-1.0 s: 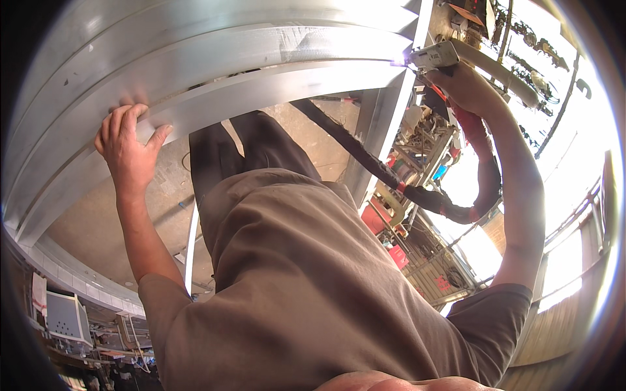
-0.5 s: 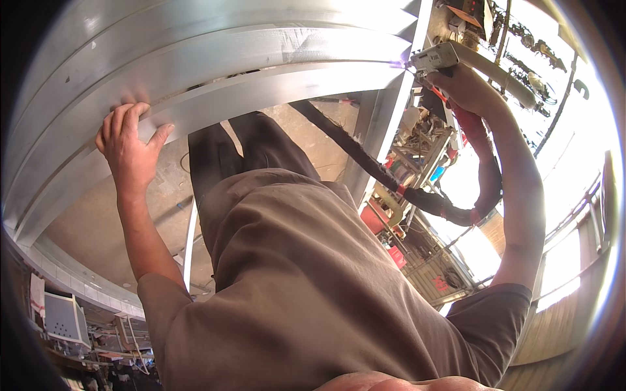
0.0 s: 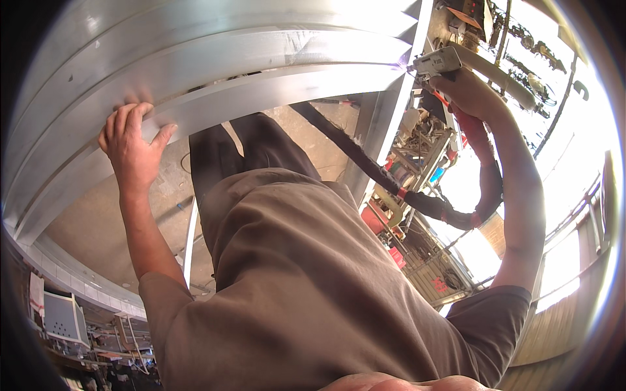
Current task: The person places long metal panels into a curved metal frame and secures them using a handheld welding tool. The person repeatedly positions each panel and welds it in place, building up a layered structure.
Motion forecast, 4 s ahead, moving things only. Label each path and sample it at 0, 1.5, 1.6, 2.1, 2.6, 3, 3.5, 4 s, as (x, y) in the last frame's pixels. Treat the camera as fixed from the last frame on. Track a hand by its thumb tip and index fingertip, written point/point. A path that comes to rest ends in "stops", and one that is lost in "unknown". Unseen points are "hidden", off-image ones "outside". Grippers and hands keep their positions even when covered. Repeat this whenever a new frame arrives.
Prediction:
handheld welding gun with cable: (439, 63) (438, 66) (437, 64) (437, 60) (443, 62) (488, 102) (430, 144) (379, 146)
right hand: (433, 80)/(438, 78) (434, 82)/(436, 82) (433, 83)/(436, 85) (432, 80)/(437, 80) (440, 81)/(443, 80) (476, 121)/(473, 127) (422, 153)/(419, 152) (369, 143)/(367, 146)

